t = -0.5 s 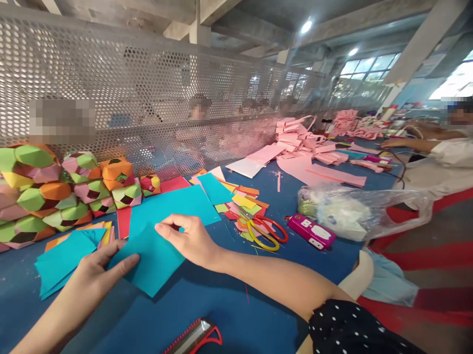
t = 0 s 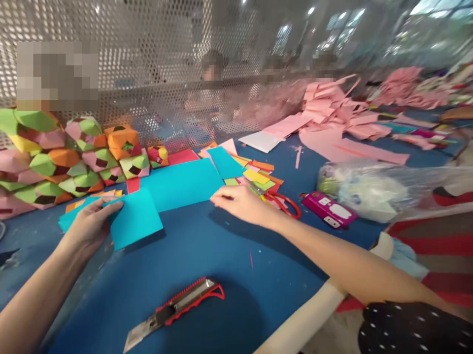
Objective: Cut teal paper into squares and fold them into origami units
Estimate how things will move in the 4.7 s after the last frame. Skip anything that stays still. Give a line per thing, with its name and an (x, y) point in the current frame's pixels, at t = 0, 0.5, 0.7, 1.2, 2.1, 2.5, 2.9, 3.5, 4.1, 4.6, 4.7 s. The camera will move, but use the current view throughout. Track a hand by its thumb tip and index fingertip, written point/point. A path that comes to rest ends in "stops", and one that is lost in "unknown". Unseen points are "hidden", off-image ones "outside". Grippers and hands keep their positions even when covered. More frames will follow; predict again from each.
small teal paper square: (136, 218) (150, 229) (152, 231) (163, 235) (169, 245) (170, 246) (173, 245) (177, 245) (182, 251) stops
red utility knife: (176, 310) (173, 308) (199, 271) (220, 216) (202, 212) (213, 211) (222, 217) (225, 222) (232, 233) (233, 229) (231, 228)
left hand: (127, 206)/(121, 201) (146, 213)/(138, 205) (147, 217)/(143, 207) (169, 215)/(171, 210) (160, 227)/(172, 221) (160, 229)/(175, 222) (166, 224)/(176, 218) (172, 222)/(179, 212) (185, 255)/(195, 240) (188, 260)/(192, 236) (188, 260)/(190, 232)
right hand: (212, 200)/(214, 208) (202, 319)/(184, 308) (226, 269)/(202, 275) (237, 220)/(216, 215) (219, 215)/(201, 206) (219, 216)/(209, 207) (227, 221)/(217, 214) (227, 222)/(217, 221) (239, 231)/(228, 230) (242, 230)/(232, 227) (241, 230)/(231, 226)

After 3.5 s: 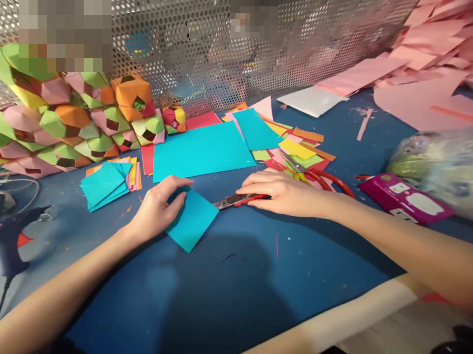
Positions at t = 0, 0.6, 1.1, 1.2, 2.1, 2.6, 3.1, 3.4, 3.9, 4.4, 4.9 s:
small teal paper square: (190, 218) (194, 223) (194, 224) (194, 224) (195, 224) (196, 242) (198, 237) (205, 251) (209, 260) (206, 255) (196, 228)
red utility knife: (247, 199) (254, 211) (257, 207) (255, 206) (249, 202) (250, 203) (251, 204) (247, 210) (261, 231) (266, 244) (262, 227)
left hand: (185, 193)/(193, 184) (198, 228)/(209, 213) (201, 233)/(206, 209) (201, 233)/(204, 205) (196, 229)/(201, 217) (187, 209)/(190, 195) (188, 210)/(193, 209) (195, 227)/(205, 225) (202, 240)/(219, 230) (210, 275)/(219, 244) (203, 246)/(211, 221)
right hand: (249, 198)/(236, 196) (264, 211)/(249, 208) (267, 209)/(254, 204) (265, 209)/(253, 203) (257, 205)/(247, 199) (258, 205)/(248, 199) (260, 207)/(247, 201) (259, 212)/(247, 208) (270, 230)/(256, 227) (278, 241)/(261, 236) (271, 226)/(258, 222)

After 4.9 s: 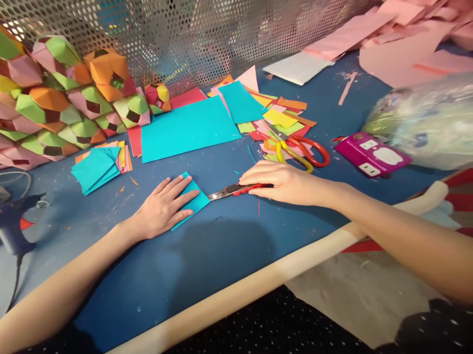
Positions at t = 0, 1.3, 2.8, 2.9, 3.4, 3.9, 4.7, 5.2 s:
red utility knife: (240, 189) (240, 196) (237, 209) (238, 210) (233, 215) (231, 218) (225, 225) (218, 230)
right hand: (251, 190)/(240, 188) (252, 199)/(239, 196) (254, 217)/(233, 213) (253, 218)/(233, 214) (250, 224)/(229, 219) (246, 227)/(227, 222) (241, 235)/(222, 230) (233, 239)/(214, 235)

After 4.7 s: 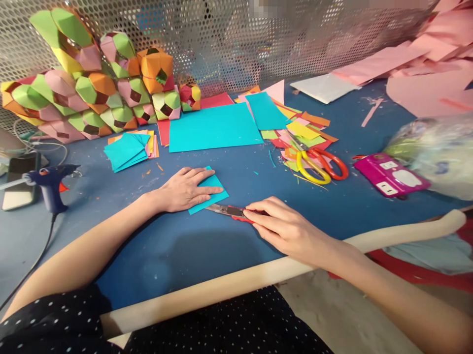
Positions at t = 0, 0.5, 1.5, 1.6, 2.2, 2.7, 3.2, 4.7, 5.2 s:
small teal paper square: (204, 191) (203, 192) (201, 190) (200, 192) (193, 196) (192, 202) (197, 175) (135, 146) (135, 146)
red utility knife: (242, 214) (235, 218) (261, 174) (258, 174) (269, 175) stops
left hand: (209, 198)/(222, 191) (209, 198)/(222, 191) (203, 195)/(207, 172) (197, 194)/(200, 169) (182, 188)/(194, 164) (181, 189)/(193, 168) (183, 168)/(185, 165) unknown
right hand: (257, 223)/(240, 216) (251, 225)/(232, 220) (272, 182)/(261, 173) (268, 179)/(260, 170) (208, 199)/(204, 191) (211, 198)/(197, 188) (225, 174)/(216, 155) (259, 250)/(241, 249) (330, 256)/(343, 244)

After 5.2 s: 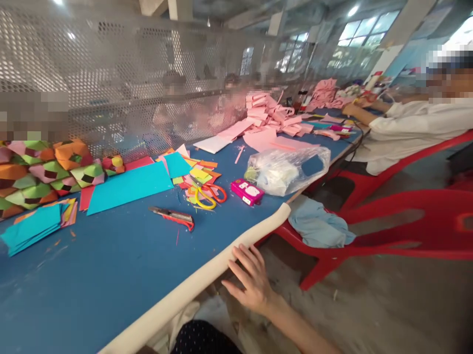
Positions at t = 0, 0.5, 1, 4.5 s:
right hand: (228, 277)/(225, 262) (231, 281)/(220, 253) (201, 309)/(195, 282) unknown

